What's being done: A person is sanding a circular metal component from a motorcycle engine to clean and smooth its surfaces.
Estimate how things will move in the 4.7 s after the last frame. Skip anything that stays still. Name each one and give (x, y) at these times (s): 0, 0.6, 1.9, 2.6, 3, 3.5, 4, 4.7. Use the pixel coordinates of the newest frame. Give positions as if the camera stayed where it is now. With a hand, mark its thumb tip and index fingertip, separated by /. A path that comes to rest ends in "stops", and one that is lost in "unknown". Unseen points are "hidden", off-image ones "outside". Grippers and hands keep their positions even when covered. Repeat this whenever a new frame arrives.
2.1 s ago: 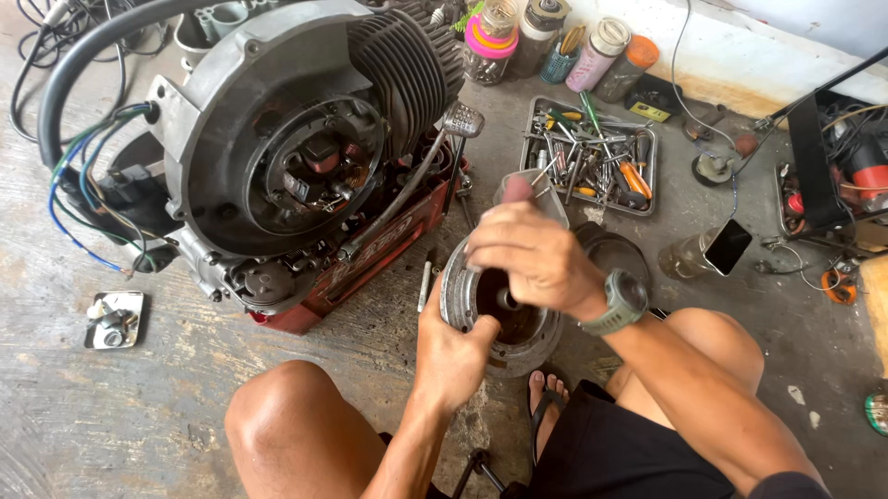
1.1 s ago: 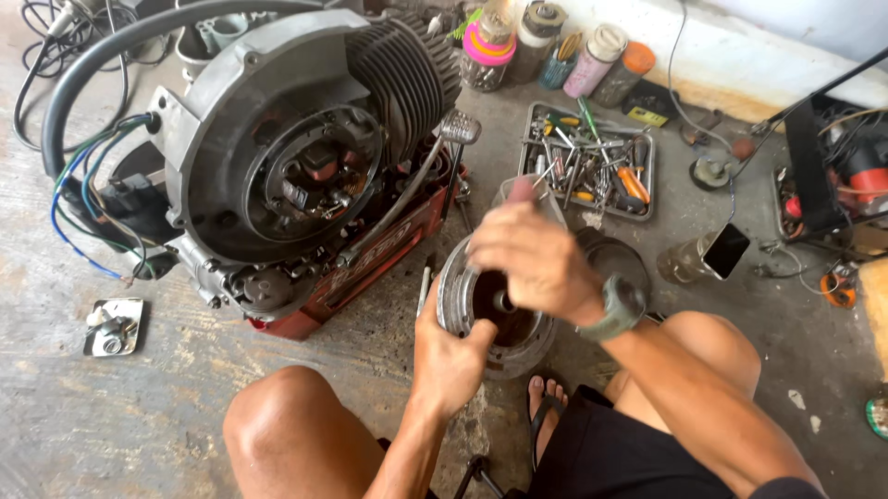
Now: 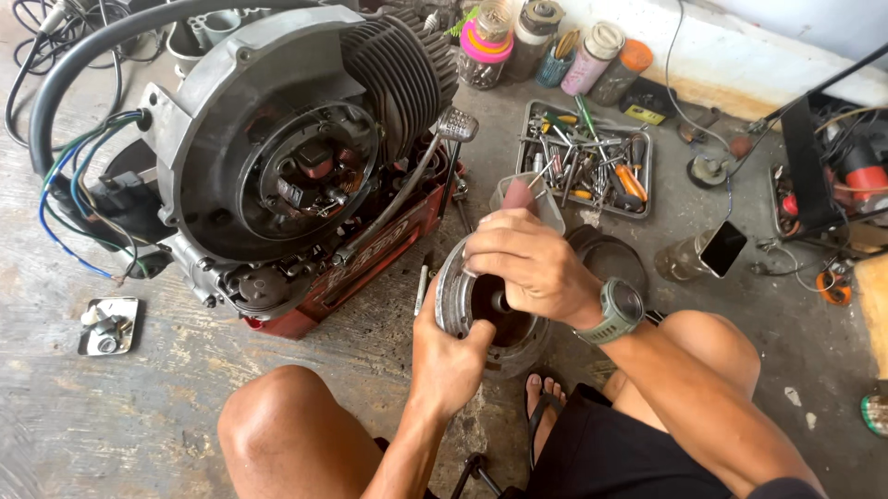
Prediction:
small piece of reddish sandpaper: (516, 198) (525, 190) (530, 193) (531, 192) (534, 193) (541, 187) stops
left hand: (486, 321)/(479, 265) (492, 321)/(469, 255) (488, 317)/(462, 253) (487, 319)/(456, 251) (484, 317)/(457, 249) (486, 320)/(457, 248) (489, 320)/(459, 251) (486, 322)/(458, 256)
right hand: (489, 254)/(469, 264) (513, 238)/(477, 259) (508, 230)/(483, 257) (510, 230)/(480, 259) (498, 231)/(476, 259) (494, 226)/(481, 245) (523, 215)/(491, 249) (522, 213)/(487, 250)

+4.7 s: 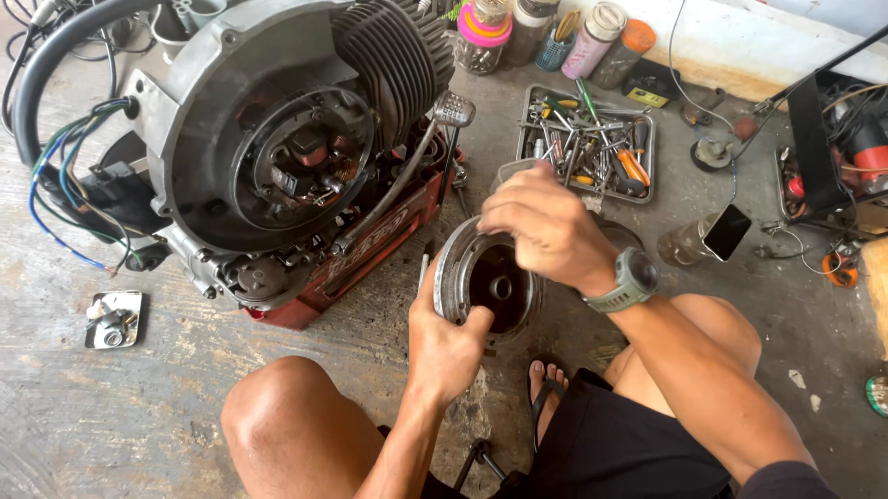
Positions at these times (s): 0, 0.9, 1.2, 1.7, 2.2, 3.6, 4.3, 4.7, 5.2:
small piece of reddish sandpaper: (541, 172) (535, 175) (522, 179) (519, 180) (519, 181) (523, 182) (523, 181) (518, 187) (527, 187)
left hand: (483, 308)/(455, 242) (482, 307)/(464, 247) (482, 309)/(465, 254) (485, 312)/(471, 258) (484, 313)/(469, 261) (485, 319)/(470, 266) (489, 314)/(477, 264) (485, 318)/(469, 266) (484, 318)/(465, 263)
right hand: (517, 196)/(482, 234) (511, 206)/(472, 240) (500, 215)/(464, 253) (508, 221)/(459, 258) (500, 219)/(462, 256) (501, 216)/(470, 254) (505, 221)/(466, 255) (499, 228)/(465, 266) (504, 219)/(465, 260)

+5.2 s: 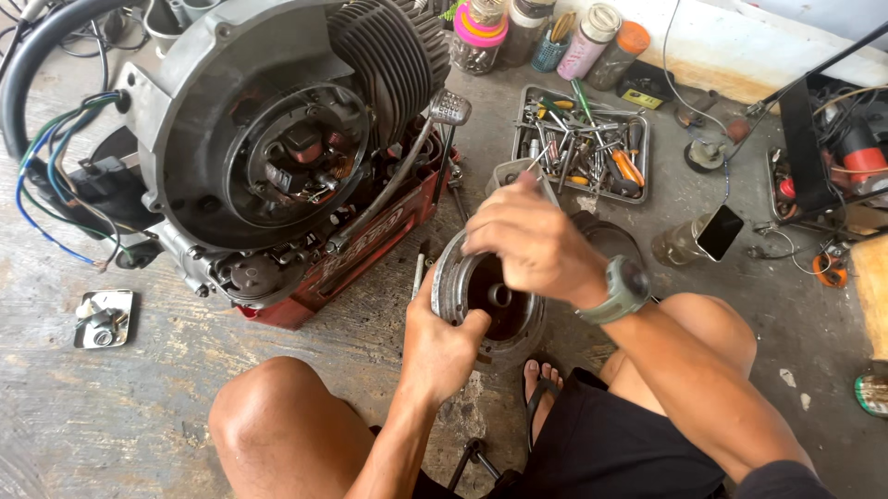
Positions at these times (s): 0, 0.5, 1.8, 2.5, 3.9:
small piece of reddish sandpaper: (524, 183) (535, 170) (500, 230) (490, 232) hidden
right hand: (501, 215)/(463, 255) (515, 205)/(477, 238) (504, 208)/(491, 240) (506, 203)/(478, 234) (477, 254)/(492, 167)

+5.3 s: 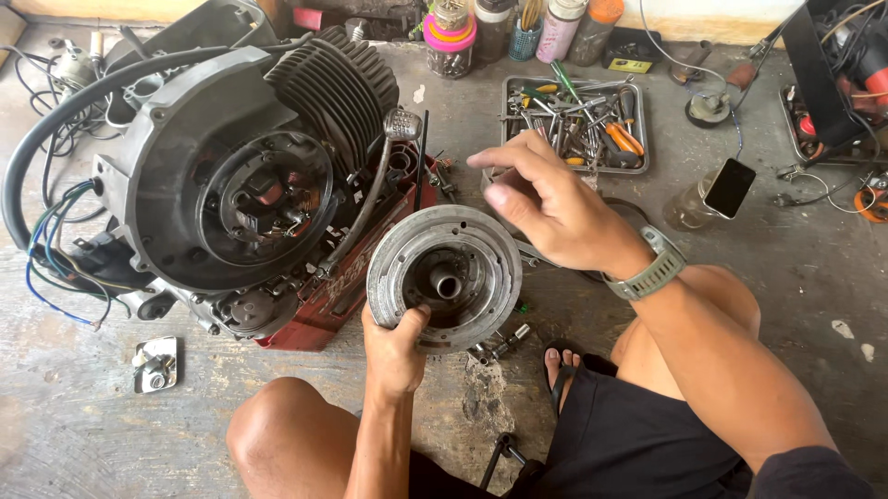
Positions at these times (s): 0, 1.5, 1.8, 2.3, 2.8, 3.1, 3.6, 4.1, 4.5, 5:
small piece of reddish sandpaper: (511, 186) (479, 218) (475, 218) (482, 223) (488, 226) (487, 226) (463, 221) (459, 224) (467, 223) (469, 222)
left hand: (434, 299)/(425, 280) (440, 304)/(426, 251) (442, 306)/(413, 240) (444, 307)/(417, 241) (447, 308)/(428, 246) (448, 310)/(424, 245) (451, 307)/(426, 244) (451, 308)/(432, 250) (452, 307)/(430, 245) (450, 304)/(423, 242)
right hand: (495, 190)/(469, 159) (470, 221)/(461, 218) (475, 217)/(461, 215) (477, 223)/(465, 220) (478, 226)/(470, 222) (478, 222)/(471, 222) (468, 214)/(454, 214) (460, 216)/(449, 219) (468, 213)/(457, 219) (477, 197)/(458, 217)

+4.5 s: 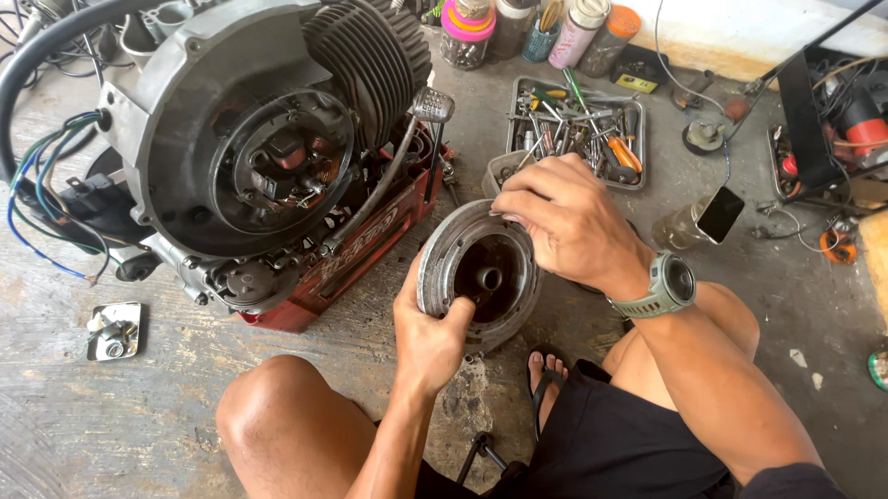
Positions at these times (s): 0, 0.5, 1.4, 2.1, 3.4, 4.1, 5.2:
small piece of reddish sandpaper: (502, 215) (501, 214) (484, 221) (495, 220) (489, 218) (576, 190) (575, 185)
left hand: (471, 300)/(453, 233) (470, 297)/(446, 230) (474, 296)/(448, 231) (467, 299)/(463, 257) (470, 302)/(441, 234) stops
right hand: (505, 204)/(491, 210) (514, 189)/(490, 207) (502, 199)/(472, 215) (499, 218)/(486, 214) (494, 216)/(488, 214) (486, 215)/(481, 221) (485, 213)/(480, 220)

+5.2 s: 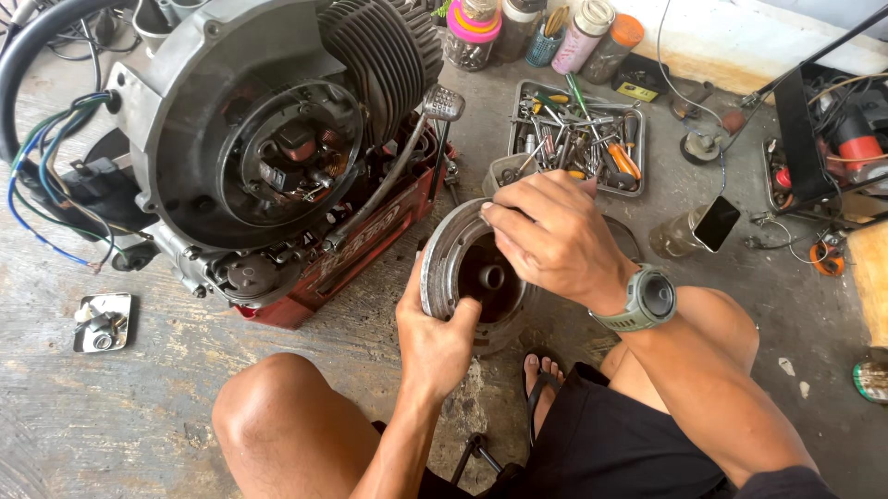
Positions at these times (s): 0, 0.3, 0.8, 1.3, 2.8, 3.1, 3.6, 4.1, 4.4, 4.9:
round metal flywheel: (480, 276) (480, 275) (480, 277) (480, 278) (481, 283) (478, 279) (463, 293) (466, 301) (467, 300) (457, 283)
small piece of reddish sandpaper: (587, 187) (580, 188) (572, 187) (562, 189) (535, 166) (521, 179) (507, 191) (506, 188) (505, 187) (520, 202)
left hand: (472, 297)/(443, 229) (473, 298)/(443, 230) (473, 300)/(446, 231) (476, 301)/(448, 234) (480, 301)/(459, 243) (473, 311)/(455, 256) (456, 318)/(434, 244) (456, 328)/(444, 265) (460, 320)/(453, 261) (440, 306)/(434, 271)
right hand: (495, 213)/(489, 219) (486, 216)/(483, 223) (485, 222)/(477, 232) (479, 228)/(473, 236) (506, 222)/(469, 237) (487, 237)/(446, 253) (497, 203)/(488, 174) (434, 286)/(438, 196) (470, 246)/(469, 164) (492, 244)/(479, 180)

